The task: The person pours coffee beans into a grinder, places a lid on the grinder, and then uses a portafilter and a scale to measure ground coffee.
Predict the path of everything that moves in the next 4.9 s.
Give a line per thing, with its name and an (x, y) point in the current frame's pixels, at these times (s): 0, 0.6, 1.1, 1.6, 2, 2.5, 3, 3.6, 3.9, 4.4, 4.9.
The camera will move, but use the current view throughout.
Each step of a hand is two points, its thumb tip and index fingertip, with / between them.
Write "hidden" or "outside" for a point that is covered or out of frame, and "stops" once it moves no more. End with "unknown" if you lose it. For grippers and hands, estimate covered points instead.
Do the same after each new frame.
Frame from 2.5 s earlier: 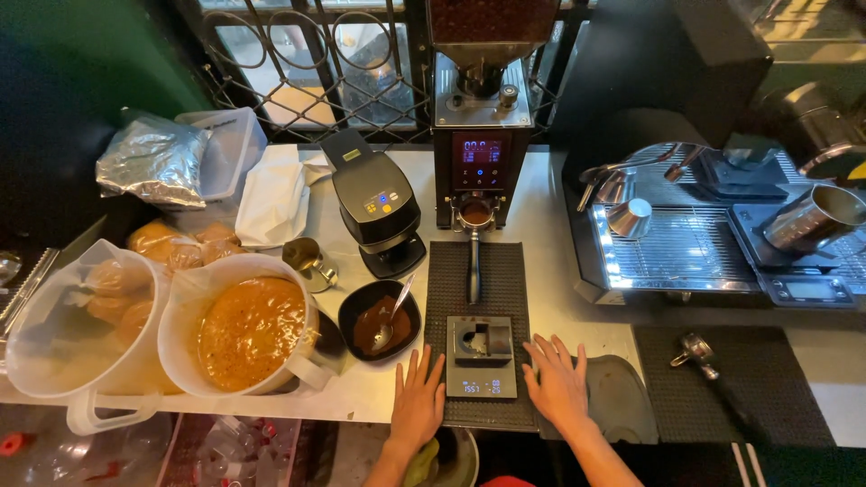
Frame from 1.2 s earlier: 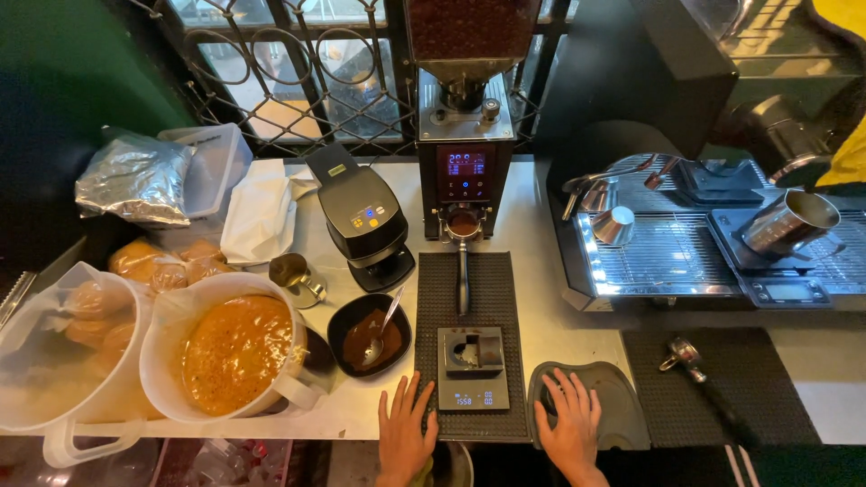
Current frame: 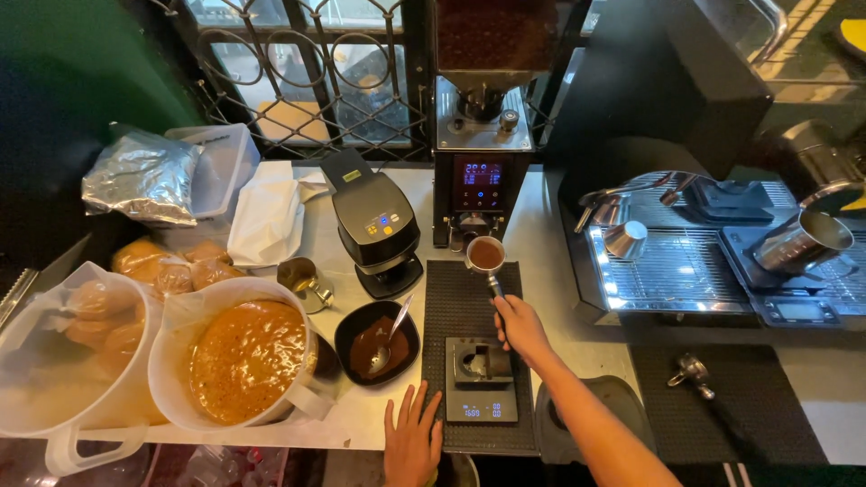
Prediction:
black-handled portafilter: (492, 279) (514, 353) (509, 357) (510, 356) (510, 356) (508, 360) (510, 364) (511, 367) (508, 366) (506, 365) (482, 365)
metal dosing ring: (484, 253) (488, 349) (480, 356) (480, 356) (480, 356) (479, 356) (480, 360) (481, 360) (480, 360) (479, 360) (458, 343)
left hand: (441, 421)/(441, 392) (441, 420)/(441, 391) (441, 420)/(441, 392) (441, 421)/(441, 392) (438, 418)/(439, 392) (466, 390)/(468, 339) (473, 406)/(461, 338) (472, 402)/(459, 351) (466, 392)/(459, 351) (467, 391)/(460, 346) (475, 374)/(449, 312)
right hand: (498, 300)/(488, 308) (519, 355)/(545, 371) (520, 344)/(523, 338) (527, 436)/(525, 410) (535, 406)/(536, 395) (519, 370)/(519, 356) (526, 373)/(525, 353) (525, 360)/(527, 360) (514, 362)/(531, 384) (511, 364)/(530, 386) (499, 371)/(506, 395)

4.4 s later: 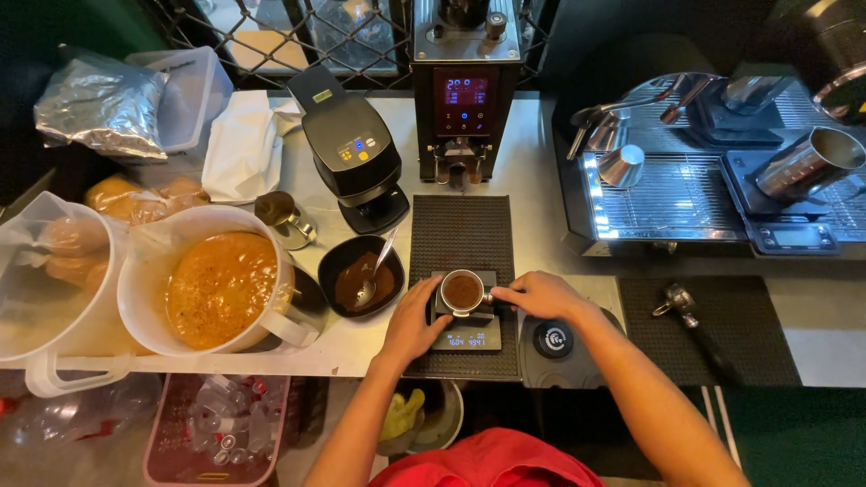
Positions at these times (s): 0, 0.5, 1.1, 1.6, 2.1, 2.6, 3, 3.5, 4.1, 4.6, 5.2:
black-handled portafilter: (489, 295) (461, 293) (411, 284) (405, 269) (386, 265) (389, 267) (400, 260) (405, 268) (410, 289) (492, 349) (493, 402)
metal dosing ring: (461, 291) (437, 271) (388, 263) (370, 287) (355, 305) (350, 306) (353, 306) (361, 310) (366, 303) (420, 359) (407, 349)
left hand: (448, 320)/(441, 277) (452, 300)/(424, 239) (406, 279)/(373, 228) (388, 300)/(347, 262) (367, 313)/(331, 290) (361, 311)/(324, 290) (362, 312)/(326, 290) (372, 317)/(335, 293) (382, 310)/(339, 279) (431, 371)/(412, 328) (398, 378)/(383, 359)
right hand: (491, 293)/(511, 314) (478, 299)/(485, 322) (422, 295)/(430, 316) (419, 281)/(427, 294) (409, 283)/(413, 267) (409, 285)/(413, 274) (414, 279)/(414, 271) (419, 285)/(408, 289) (427, 321)/(426, 299) (504, 374)/(495, 376) (510, 418)/(515, 431)

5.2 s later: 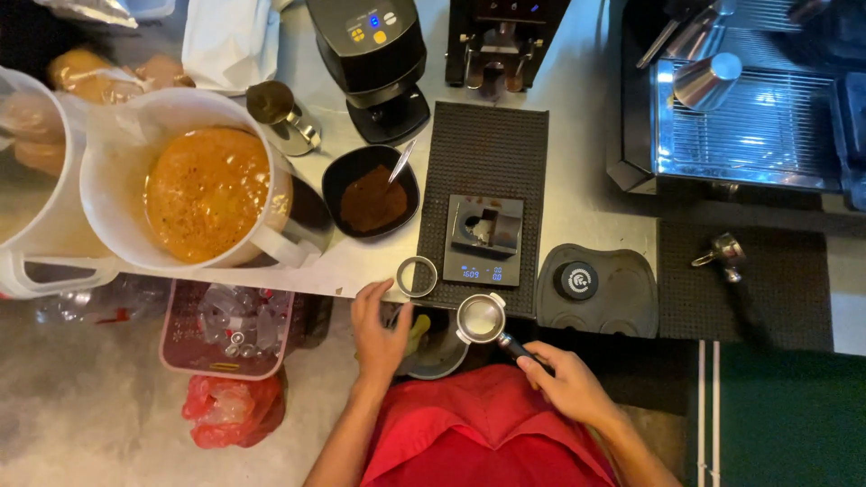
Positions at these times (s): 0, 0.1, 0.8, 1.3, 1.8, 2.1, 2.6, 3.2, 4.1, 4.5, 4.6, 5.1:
black-handled portafilter: (503, 340) (491, 348) (455, 339) (469, 355) (465, 352) (468, 351) (465, 353) (458, 345) (463, 346) (487, 344) stops
metal dosing ring: (417, 276) (417, 276) (417, 276) (417, 276) (417, 276) (417, 276) (417, 276) (417, 276) (417, 276) (417, 276) (422, 274) (445, 315)
stained yellow cloth: (415, 331) (415, 331) (371, 358) (412, 345) (409, 339) (418, 355) (414, 365) (410, 354) (382, 343) stops
left hand: (405, 306)/(391, 285) (369, 330)/(359, 321) (350, 358)/(371, 354) (433, 363)/(433, 354) (444, 393)/(442, 352) (447, 395)/(446, 350) (442, 394)/(447, 361) (455, 375)/(446, 351) (338, 371)/(316, 366) (424, 309)/(402, 273) (434, 296)/(416, 254) (469, 338)/(446, 284)
right hand: (521, 359)/(524, 371) (510, 360)/(524, 385) (474, 372)/(468, 348) (472, 376)/(458, 372) (479, 381)/(466, 382) (481, 381)/(465, 386) (483, 383)/(466, 385) (477, 383)/(464, 385) (476, 393)/(465, 365) (490, 369)/(486, 371) (493, 368)/(489, 368) (497, 362)/(497, 367)

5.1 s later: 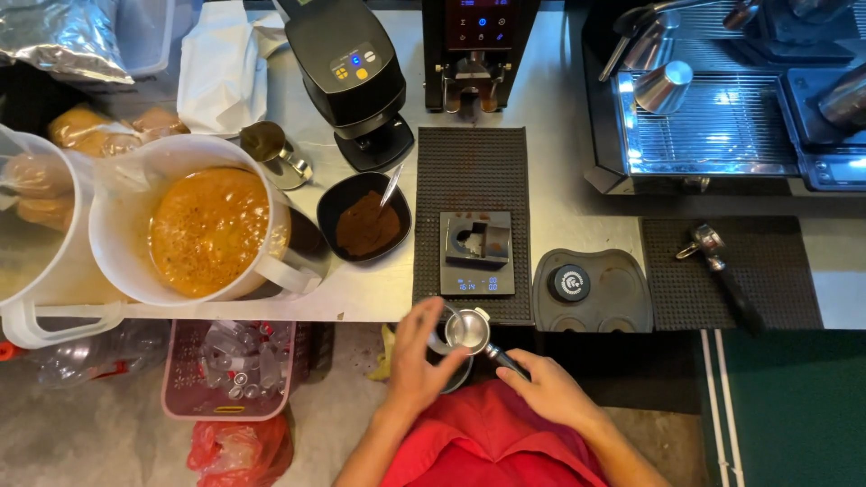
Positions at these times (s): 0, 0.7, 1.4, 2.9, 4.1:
black-handled portafilter: (491, 350) (492, 335) (514, 232) (505, 232) (505, 232)
metal dosing ring: (444, 329) (466, 310) (484, 225) (472, 229) (472, 229)
left hand: (469, 348)/(441, 298) (488, 343)/(459, 281) (461, 262)/(449, 201) (449, 320)/(430, 279) (451, 319)/(430, 280)
right hand: (499, 369)/(500, 375) (493, 357)/(497, 350) (515, 231)/(527, 231) (513, 325)/(526, 305) (515, 322)/(525, 303)

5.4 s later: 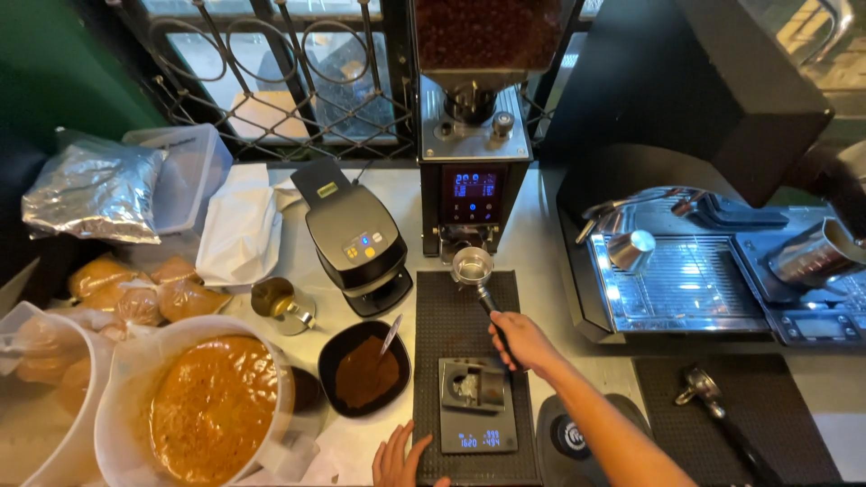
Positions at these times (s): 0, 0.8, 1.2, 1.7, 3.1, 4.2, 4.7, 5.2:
black-handled portafilter: (483, 292) (467, 273) stops
metal dosing ring: (471, 264) (466, 244) stops
left hand: (451, 468)/(433, 437) (437, 450)/(433, 439) (447, 467)/(431, 435) (426, 461)/(433, 439) (430, 470)/(433, 441) stops
right hand: (494, 315)/(491, 335) (489, 295)/(487, 288) (537, 421)/(535, 406) (551, 437)/(555, 410) stops

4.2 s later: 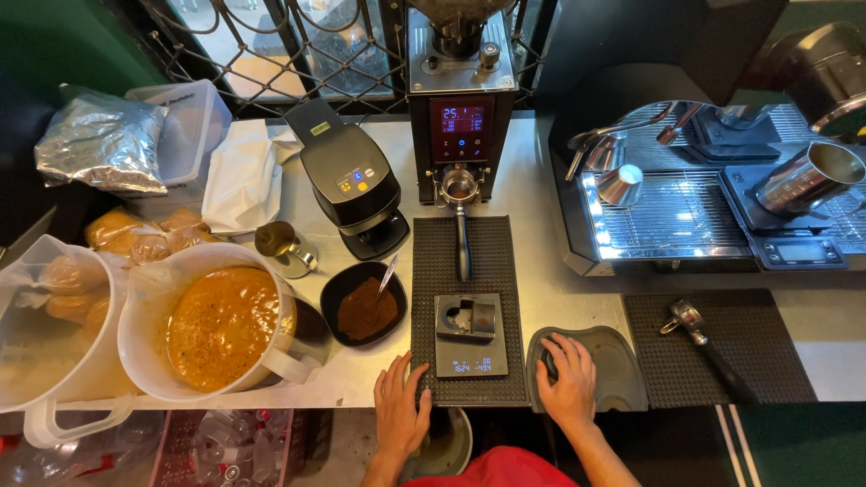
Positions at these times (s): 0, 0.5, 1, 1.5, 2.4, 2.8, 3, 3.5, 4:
left hand: (425, 390)/(427, 367) (424, 390)/(427, 367) (424, 391)/(427, 367) (424, 390)/(427, 367) (424, 390)/(427, 367) (424, 390)/(427, 367) (424, 390)/(427, 367) (422, 388)/(426, 367) (393, 390)/(386, 363)

